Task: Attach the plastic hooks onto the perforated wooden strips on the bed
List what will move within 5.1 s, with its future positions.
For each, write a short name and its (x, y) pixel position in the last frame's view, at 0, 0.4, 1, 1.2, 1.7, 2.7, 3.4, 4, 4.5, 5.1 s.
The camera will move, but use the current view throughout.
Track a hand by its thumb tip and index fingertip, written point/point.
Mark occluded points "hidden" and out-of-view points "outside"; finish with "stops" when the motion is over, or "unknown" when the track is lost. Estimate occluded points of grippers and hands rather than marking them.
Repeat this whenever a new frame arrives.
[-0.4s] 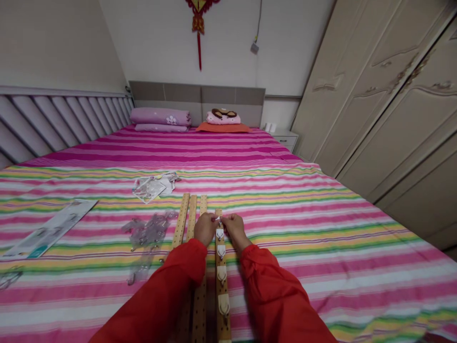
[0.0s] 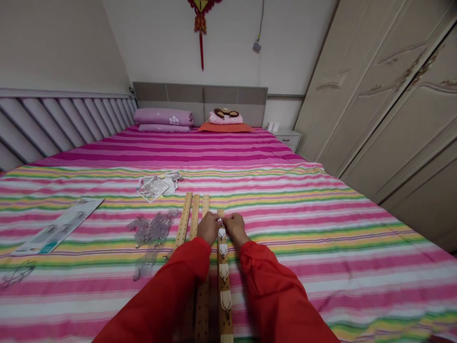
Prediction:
clear plastic hook: (166, 257) (166, 257) (166, 257) (169, 263) (172, 250) (209, 252) (215, 228) (220, 209) stops
left hand: (220, 222)/(221, 221) (206, 220)/(208, 214) (145, 277)/(149, 266) (162, 264)/(172, 256) (169, 253)/(167, 253) (212, 260)/(213, 261) (217, 232)/(212, 231) (218, 209)/(218, 209) (217, 211)/(219, 211) (219, 211)/(222, 210)
right hand: (223, 217)/(226, 220) (225, 216)/(229, 225) (230, 237)/(234, 241) (223, 247)/(227, 254) (209, 262)/(212, 263) (218, 241)/(218, 242) (219, 228)/(221, 225) (224, 207)/(223, 209) (224, 210)/(223, 210) (222, 211)/(219, 205)

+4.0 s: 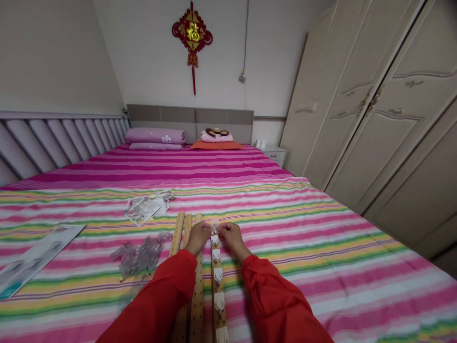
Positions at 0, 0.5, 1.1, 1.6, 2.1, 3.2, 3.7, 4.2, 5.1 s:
perforated wooden strip with white hooks: (218, 278) (218, 278) (218, 278) (218, 278) (218, 278) hidden (304, 267) (320, 269) (321, 276)
perforated wooden strip: (198, 276) (198, 276) (198, 276) (198, 276) (198, 276) (198, 276) (198, 276) (198, 276) (195, 295)
clear plastic hook: (214, 230) (215, 230) (215, 230) (215, 232) (287, 214) stops
left hand: (212, 229)/(212, 230) (211, 231)/(213, 231) (213, 231)/(216, 230) (215, 231)/(217, 230) (194, 275)/(196, 263) (108, 316)/(115, 299) unknown
right hand: (218, 227)/(218, 229) (218, 230)/(217, 230) (217, 231)/(213, 225) (216, 230)/(213, 225) (231, 260)/(233, 258) unknown

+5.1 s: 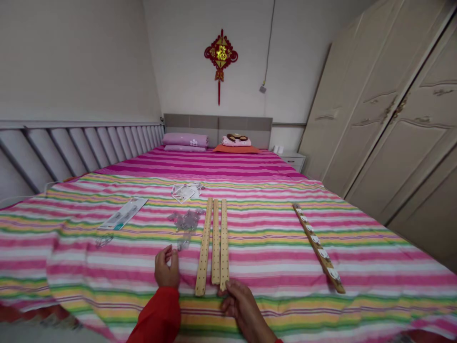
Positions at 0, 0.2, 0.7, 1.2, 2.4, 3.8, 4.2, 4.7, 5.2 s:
perforated wooden strip: (224, 243) (225, 244) (235, 247) (238, 249) stops
clear plastic hook: (184, 241) (184, 241) (184, 241) (181, 242) (236, 260) (244, 286) (245, 292) (243, 284) (241, 286)
left hand: (174, 250)/(171, 246) (174, 251)/(172, 247) (173, 251)/(172, 247) (181, 249)/(178, 242) (227, 266)/(229, 264) (244, 286)/(238, 288) (250, 301)/(244, 301) (234, 289)/(229, 283) (241, 273)/(244, 282)
right hand: (226, 280)/(223, 286) (227, 281)/(225, 287) (240, 291)/(237, 296) (250, 291)/(244, 296) (261, 271)/(255, 272) (250, 295)/(250, 293) (251, 294)/(251, 294) (248, 282)/(251, 277) (244, 281)/(249, 278)

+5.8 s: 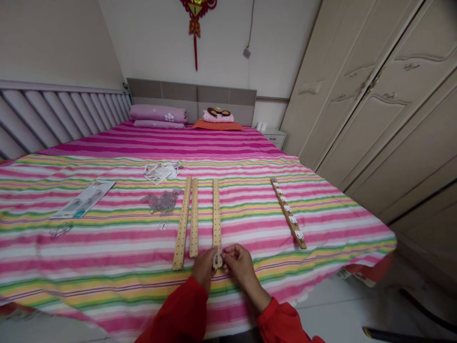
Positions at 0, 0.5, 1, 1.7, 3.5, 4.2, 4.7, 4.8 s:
clear plastic hook: (164, 227) (164, 227) (164, 227) (164, 227) (219, 234) (225, 233) (223, 227) (222, 227)
left hand: (221, 244)/(219, 252) (221, 242)/(221, 259) (221, 238)/(222, 260) (177, 248)/(174, 246) (220, 239)/(225, 225) (222, 233)/(230, 224) (222, 226)/(224, 223) (221, 225)/(222, 223)
right hand: (221, 249)/(228, 251) (217, 254)/(218, 263) (218, 261)/(220, 266) (223, 258)/(222, 266) (228, 243)/(224, 242) (230, 233)/(228, 234) (227, 229)/(227, 231) (226, 228)/(226, 231)

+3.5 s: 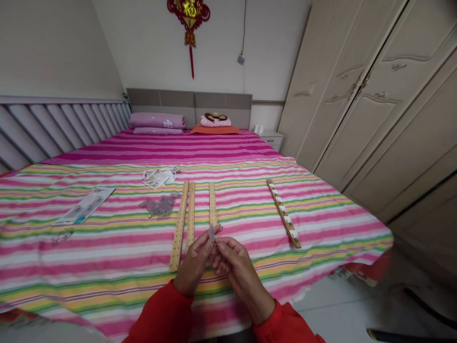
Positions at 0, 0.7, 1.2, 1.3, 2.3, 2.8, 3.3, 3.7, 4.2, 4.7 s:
left hand: (212, 240)/(218, 227) (215, 235)/(224, 226) (215, 228)/(219, 225) (215, 227)/(217, 225) (211, 232)/(212, 232) (208, 234)/(211, 228) (211, 234)/(217, 229) (209, 235)/(217, 228) (210, 233)/(215, 226) (168, 192)/(168, 196)
right hand: (219, 243)/(216, 243) (223, 234)/(222, 236) (220, 231)/(221, 233) (220, 230)/(221, 232) (218, 235)/(221, 238) (217, 236)/(221, 237) (216, 233)/(220, 237) (216, 231)/(223, 237) (221, 220)/(222, 234) (221, 220)/(222, 235)

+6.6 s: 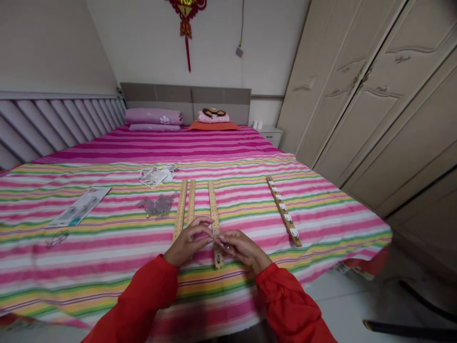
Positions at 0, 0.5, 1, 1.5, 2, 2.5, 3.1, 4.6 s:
clear plastic hook: (216, 238) (217, 230) (215, 219) (215, 220) (215, 222) (215, 222) (214, 221) (215, 229)
left hand: (212, 238)/(212, 240) (211, 222)/(213, 219) (214, 218)/(212, 218) (212, 221)/(211, 219) (211, 222)/(210, 220) (211, 223)/(216, 217) (211, 222)/(214, 214) (163, 216)/(166, 215)
right hand: (219, 236)/(218, 244) (221, 229)/(224, 230) (217, 216)/(219, 218) (218, 218)/(219, 219) (218, 218)/(220, 220) (218, 221)/(212, 216) (218, 217)/(214, 210) (219, 218)/(220, 228)

